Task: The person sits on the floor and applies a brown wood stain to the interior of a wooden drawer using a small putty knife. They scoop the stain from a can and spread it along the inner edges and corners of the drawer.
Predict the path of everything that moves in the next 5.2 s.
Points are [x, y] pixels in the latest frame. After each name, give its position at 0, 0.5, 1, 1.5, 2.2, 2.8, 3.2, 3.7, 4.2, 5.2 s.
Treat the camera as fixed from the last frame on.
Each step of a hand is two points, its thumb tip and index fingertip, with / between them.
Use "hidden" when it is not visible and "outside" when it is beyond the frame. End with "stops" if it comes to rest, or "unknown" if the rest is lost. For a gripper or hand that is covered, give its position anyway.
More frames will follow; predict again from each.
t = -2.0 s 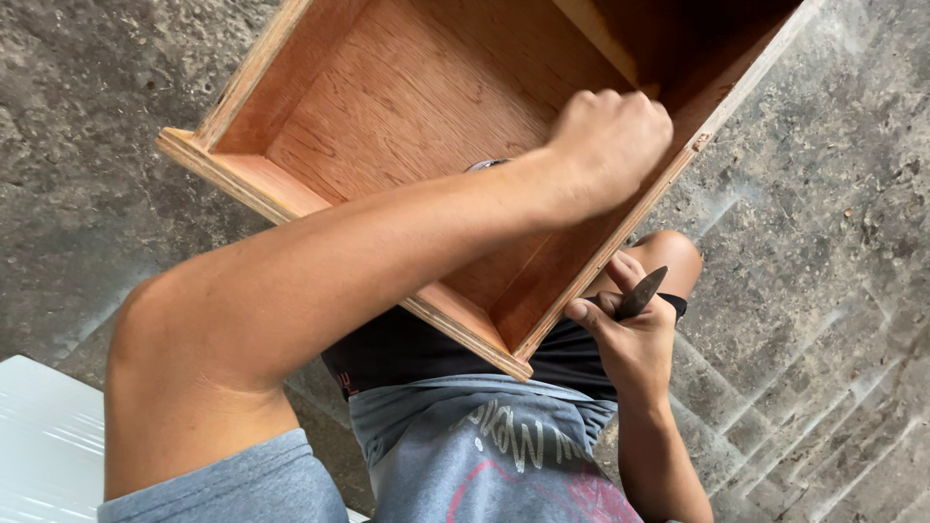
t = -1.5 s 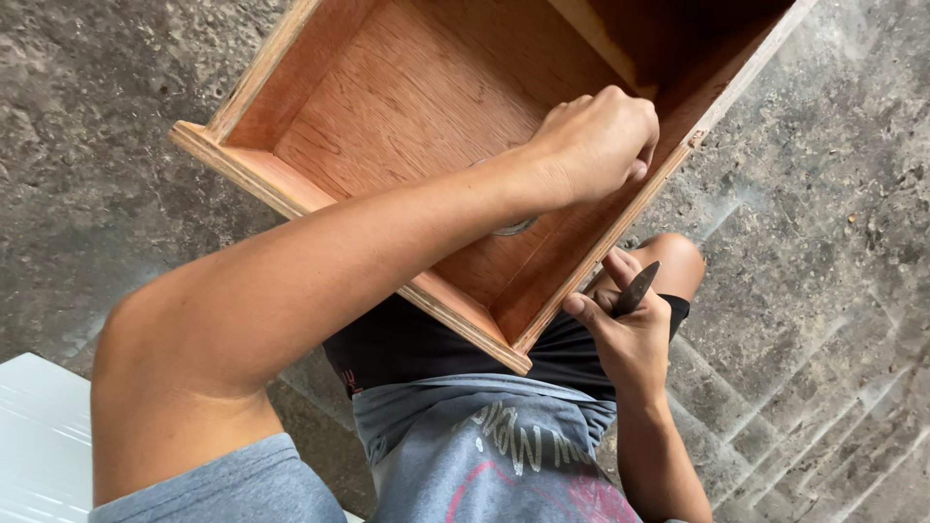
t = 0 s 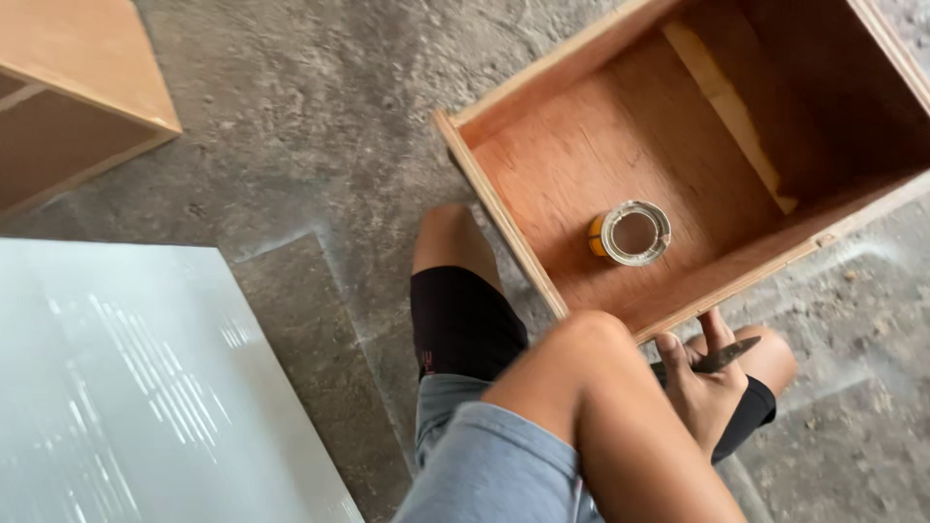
small open can of wood stain: [632, 234] [632, 234] [701, 139] [753, 99] [770, 101] [831, 95] [790, 109] [796, 117] [792, 123] [784, 123]
small knife with dark handle: [716, 359] [683, 330] [725, 324] [804, 268] [769, 268] [784, 269] [753, 292] [758, 306] [761, 285] [763, 291]
left hand: [724, 268]/[744, 217] [557, 246]/[657, 139] [618, 192]/[666, 114] [678, 170]/[692, 65] [688, 164]/[704, 70] [739, 155]/[755, 33] [732, 165]/[733, 62] [715, 167]/[728, 75] [716, 164]/[723, 76] [708, 165]/[721, 73]
right hand: [663, 334]/[703, 301] [629, 318]/[666, 278] [714, 335]/[738, 315] [803, 291]/[812, 269] [755, 286]/[766, 266] [773, 290]/[782, 266] [753, 313]/[751, 287] [747, 326]/[755, 305] [754, 311]/[760, 285] [762, 310]/[760, 283]

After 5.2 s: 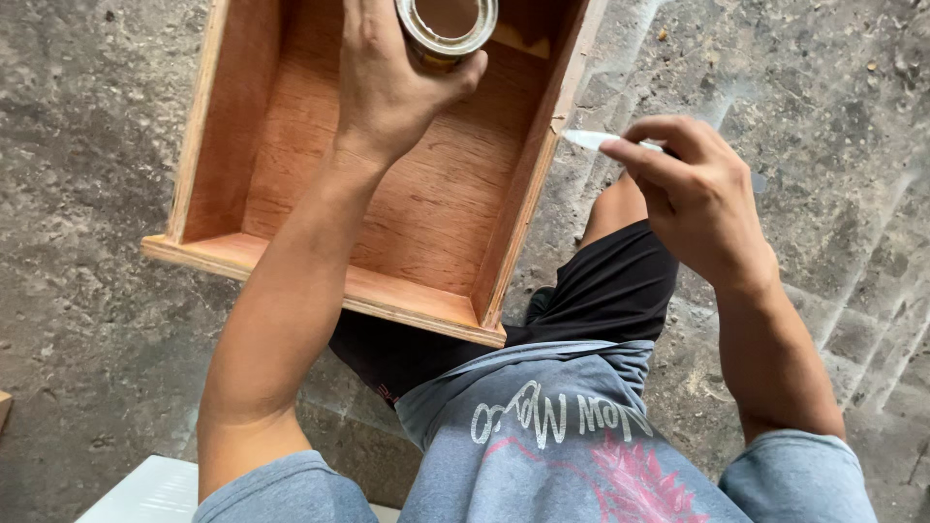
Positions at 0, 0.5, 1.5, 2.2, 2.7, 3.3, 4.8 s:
small knife with dark handle: [610, 142] [599, 135] [641, 117] [611, 88] [594, 149] [635, 58] [590, 171]
right hand: [625, 158]/[600, 140] [628, 157]/[599, 141] [658, 139]/[638, 125] [632, 108]/[610, 94] [623, 163]/[590, 147] [669, 80]/[644, 68] [616, 185]/[582, 163]

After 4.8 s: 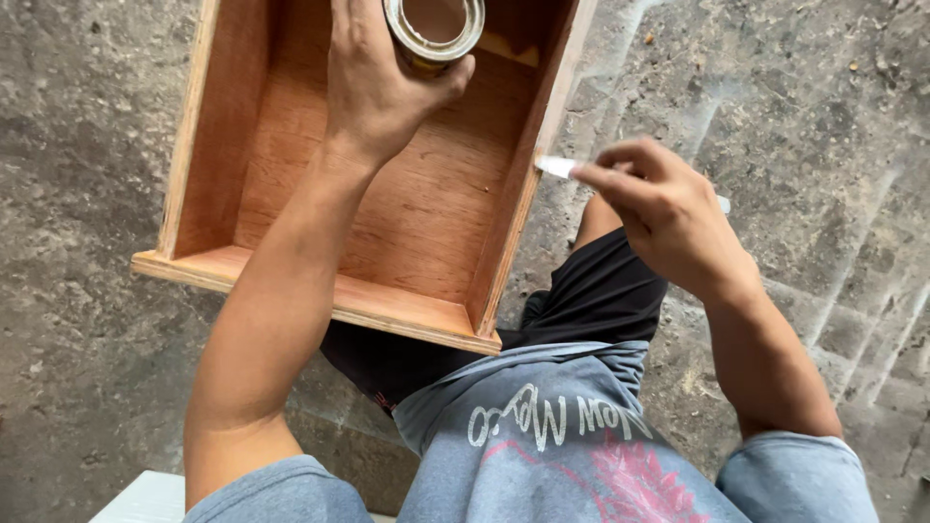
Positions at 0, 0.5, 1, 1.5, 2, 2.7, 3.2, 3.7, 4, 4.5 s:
small open can of wood stain: [433, 20] [464, 36] [520, 93] [510, 85] [509, 79] [499, 58] [500, 73] [503, 70] [500, 50] [495, 43]
small knife with dark handle: [584, 171] [639, 154] [597, 93] [676, 86] [589, 86] [570, 47] [546, 65] [534, 70] [603, 60] [595, 49]
left hand: [473, 67]/outside [510, 94]/outside [540, 145]/[516, 29] [540, 138]/[501, 23] [537, 113]/[493, 7] [531, 97]/outside [529, 101]/[482, 6] [532, 96]/outside [536, 90]/outside [536, 93]/outside
right hand: [610, 185]/[576, 164] [648, 174]/[633, 150] [643, 123]/[599, 96] [710, 115]/[701, 86] [646, 107]/[619, 78] [638, 79]/[602, 46] [622, 91]/[608, 80] [579, 90]/[558, 69] [620, 86]/[615, 52] [611, 102]/[614, 44]

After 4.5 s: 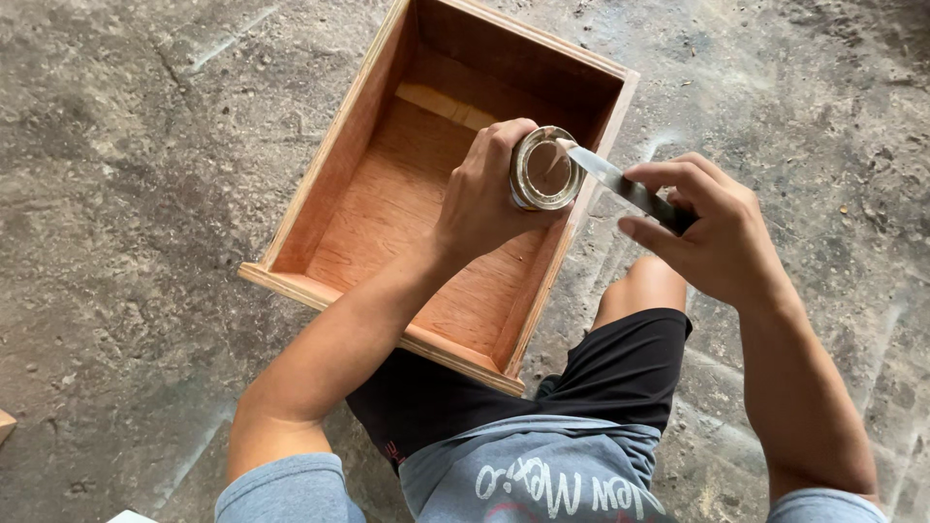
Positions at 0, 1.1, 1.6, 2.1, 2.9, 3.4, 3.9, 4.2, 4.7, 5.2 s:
small open can of wood stain: [545, 169] [546, 172] [549, 174] [548, 178] [549, 179] [551, 179] [548, 179] [548, 180] [545, 181] [521, 173]
small knife with dark handle: [619, 182] [604, 193] [604, 191] [600, 202] [620, 190] [611, 197] [610, 208] [598, 210] [604, 204] [596, 271]
left hand: [570, 206]/[533, 123] [570, 211]/[533, 130] [573, 214]/[536, 132] [573, 216]/[536, 135] [572, 216]/[536, 142] [573, 215]/[537, 143] [574, 215]/[535, 142] [572, 218]/[535, 143] [572, 217]/[532, 144] [549, 200]/[496, 133]
right hand: [629, 219]/[633, 180] [619, 217]/[616, 192] [622, 220]/[614, 195] [613, 228]/[609, 198] [634, 217]/[633, 188] [624, 226]/[630, 195] [607, 240]/[613, 197] [611, 239]/[612, 200] [620, 232]/[615, 209] [610, 290]/[606, 273]

